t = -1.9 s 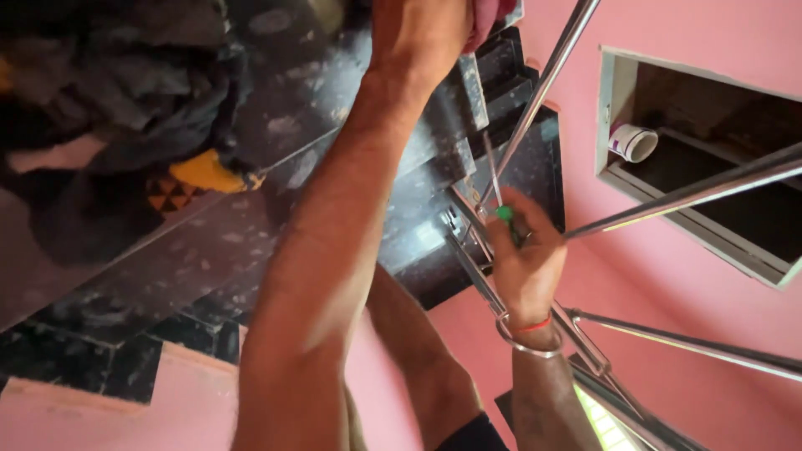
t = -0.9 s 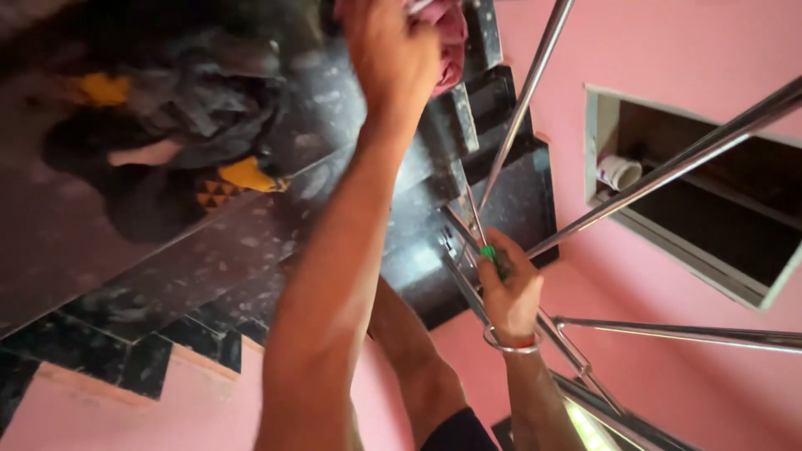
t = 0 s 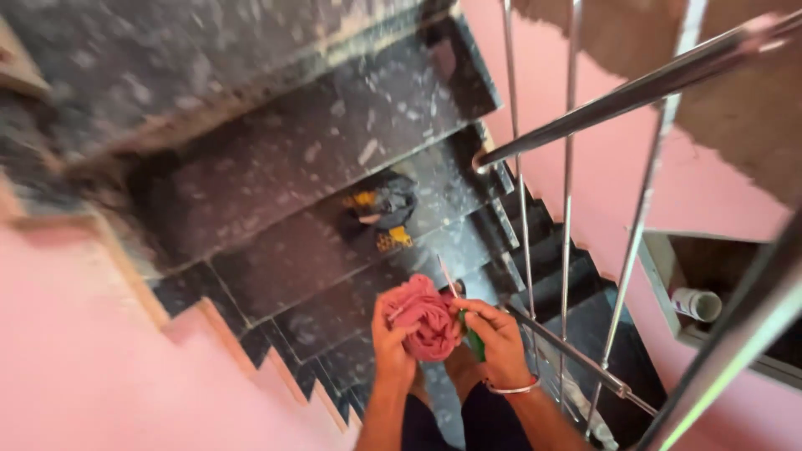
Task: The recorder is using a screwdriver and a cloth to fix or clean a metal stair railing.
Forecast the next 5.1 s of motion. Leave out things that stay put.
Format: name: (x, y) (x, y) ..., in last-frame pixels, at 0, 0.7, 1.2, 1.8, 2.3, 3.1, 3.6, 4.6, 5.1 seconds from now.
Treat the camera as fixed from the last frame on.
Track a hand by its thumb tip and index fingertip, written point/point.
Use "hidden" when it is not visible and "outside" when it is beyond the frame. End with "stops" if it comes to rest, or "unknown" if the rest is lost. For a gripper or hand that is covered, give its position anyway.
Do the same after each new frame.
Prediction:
pink cloth: (424, 319) (470, 375) outside outside outside outside outside (414, 137) hidden
green-handled screwdriver: (459, 307) (623, 407) outside hidden hidden hidden (529, 127) (311, 196) hidden
left hand: (412, 327)/(400, 288) (447, 388)/(438, 323) unknown
right hand: (473, 310)/(461, 297) (603, 438)/(600, 403) outside unknown

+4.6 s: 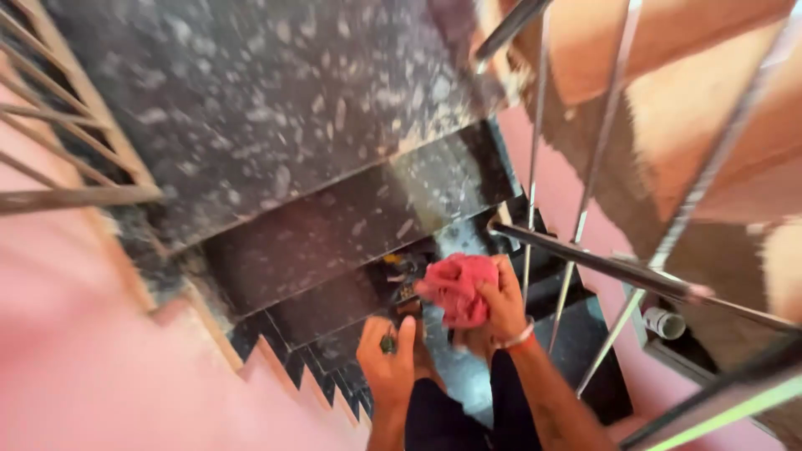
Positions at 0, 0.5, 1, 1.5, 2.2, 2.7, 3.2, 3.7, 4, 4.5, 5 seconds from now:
pink cloth: (459, 288) (497, 116) hidden hidden hidden hidden hidden hidden hidden hidden hidden
green-handled screwdriver: (388, 342) (313, 112) hidden hidden hidden hidden hidden hidden hidden hidden hidden
left hand: (403, 314)/(394, 329) (454, 178)/(399, 167) unknown
right hand: (477, 267)/(475, 256) (610, 62)/(558, 29) unknown

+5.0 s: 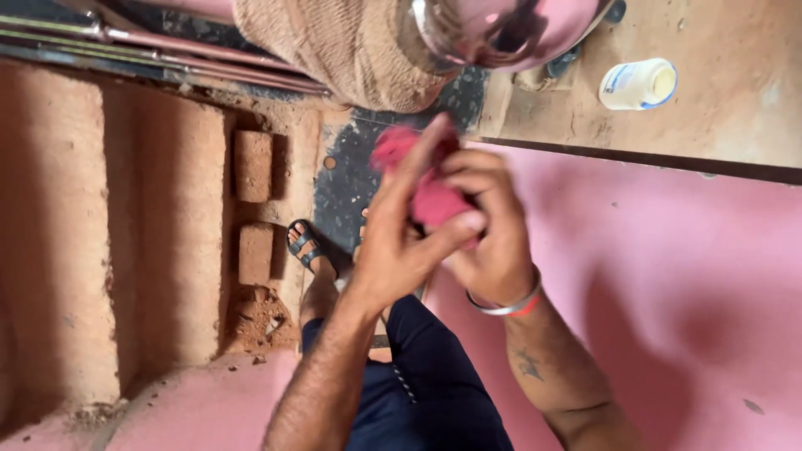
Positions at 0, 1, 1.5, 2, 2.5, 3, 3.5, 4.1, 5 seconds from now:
pink cloth: (426, 178) (374, 173) (419, 166) (419, 153) (415, 142) (436, 150) (432, 142) (432, 124) (426, 128)
green-handled screwdriver: (354, 222) (489, 178) (457, 154) (459, 154) (467, 151) (479, 155) (479, 148) (481, 149) (466, 145)
left hand: (471, 203)/(434, 134) (406, 182)/(398, 137) (447, 109)/(461, 113) (448, 94)/(455, 108) (446, 90)/(450, 104) (464, 96)/(468, 100) (459, 86)/(465, 94) (460, 80)/(470, 93) (457, 100)/(457, 93)
right hand: (465, 202)/(494, 162) (485, 169)/(495, 125) (460, 149)/(462, 112) (469, 145)/(468, 106) (466, 155)/(461, 118) (478, 149)/(477, 112) (477, 143)/(476, 102) (479, 141)/(483, 99) (463, 146)/(460, 98)

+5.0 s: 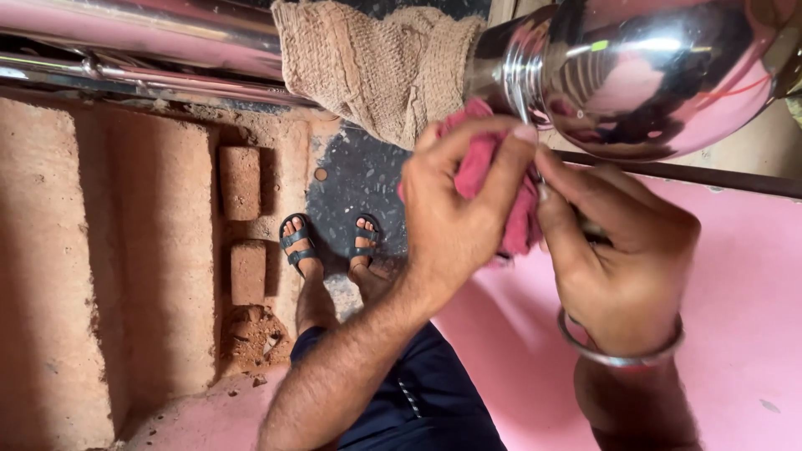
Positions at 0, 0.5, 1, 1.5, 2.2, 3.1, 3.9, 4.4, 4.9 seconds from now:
pink cloth: (489, 175) (459, 45) (471, 247) (497, 189) (470, 176) (502, 178) (496, 148) (426, 206) (335, 262)
green-handled screwdriver: (546, 200) (595, 235) (601, 255) (565, 220) (558, 206) (621, 230) (584, 241) (545, 255) (446, 232)
left hand: (528, 150)/(520, 139) (529, 108)/(512, 45) (519, 251)/(501, 196) (558, 197)/(541, 159) (525, 169)/(521, 138) (498, 191)/(503, 167) (522, 38)/(515, 31) (395, 231)/(418, 228) (302, 244)/(324, 237)
right hand: (540, 199)/(540, 154) (590, 228)/(600, 197) (603, 243)/(616, 213) (555, 200)/(558, 161) (566, 200)/(565, 161) (619, 219)/(634, 197) (583, 236)/(589, 207) (538, 242)/(541, 216) (444, 227)/(437, 207)

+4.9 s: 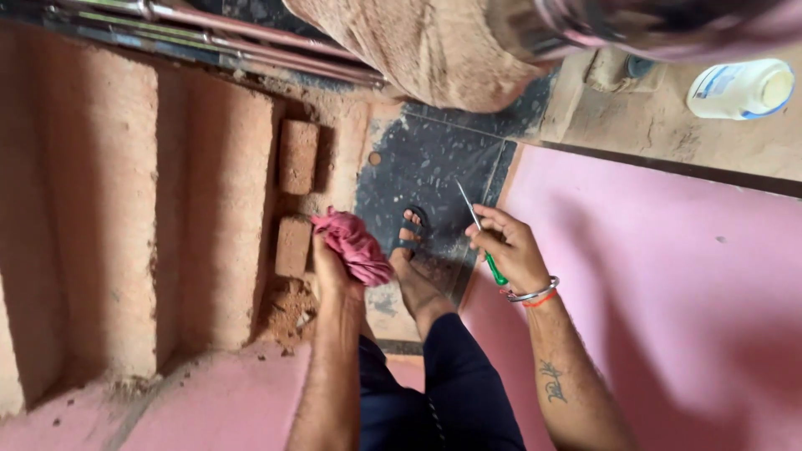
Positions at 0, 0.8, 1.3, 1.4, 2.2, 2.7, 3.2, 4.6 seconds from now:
pink cloth: (355, 247) (385, 76) (349, 97) (376, 83) (379, 91) (358, 87) (371, 86) (396, 91)
green-handled screwdriver: (481, 234) (437, 129) (442, 142) (434, 147) (433, 165) (433, 168) (433, 153) (439, 167)
left hand: (325, 222)/(348, 219) (396, 82)/(391, 67) (421, 65)/(410, 61) (414, 86)/(411, 63) (406, 98)/(391, 85) (388, 86)/(366, 78) (395, 93)/(380, 83) (428, 93)/(411, 82)
right hand: (479, 229)/(476, 205) (429, 134)/(444, 117) (437, 152)/(451, 132) (434, 152)/(447, 134) (427, 171)/(440, 153) (428, 175)/(440, 158) (434, 162)/(443, 141) (438, 173)/(441, 157)

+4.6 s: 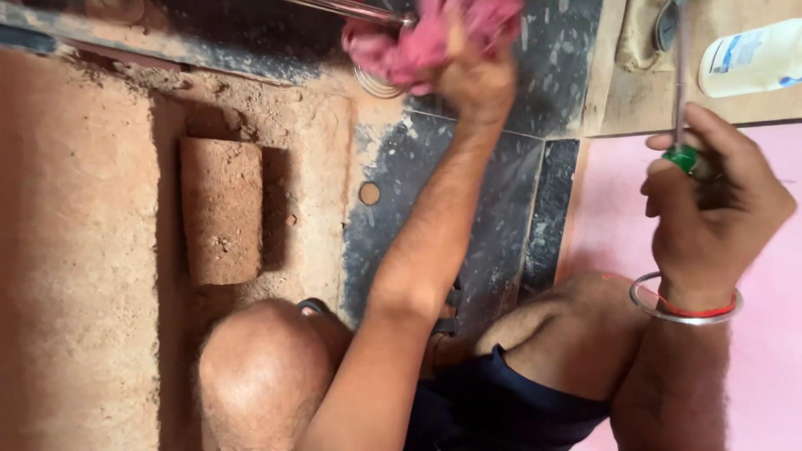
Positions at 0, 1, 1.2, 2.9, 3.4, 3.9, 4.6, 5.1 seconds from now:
pink cloth: (426, 40) (490, 107) (479, 109) (416, 84) hidden hidden (390, 132) (392, 129)
green-handled screwdriver: (679, 140) (552, 88) (545, 84) (670, 105) (651, 84) (605, 83) (439, 121) (468, 127)
left hand: (499, 30)/(458, 17) (525, 54)/(542, 50) (511, 51)/(529, 61) (574, 21)/(557, 46) unknown
right hand: (669, 160)/(695, 111) (556, 112)/(550, 83) (546, 105)/(541, 75) (648, 123)/(642, 95) (632, 110)/(651, 76) (595, 105)/(608, 71) (450, 134)/(435, 120) (467, 145)/(462, 128)

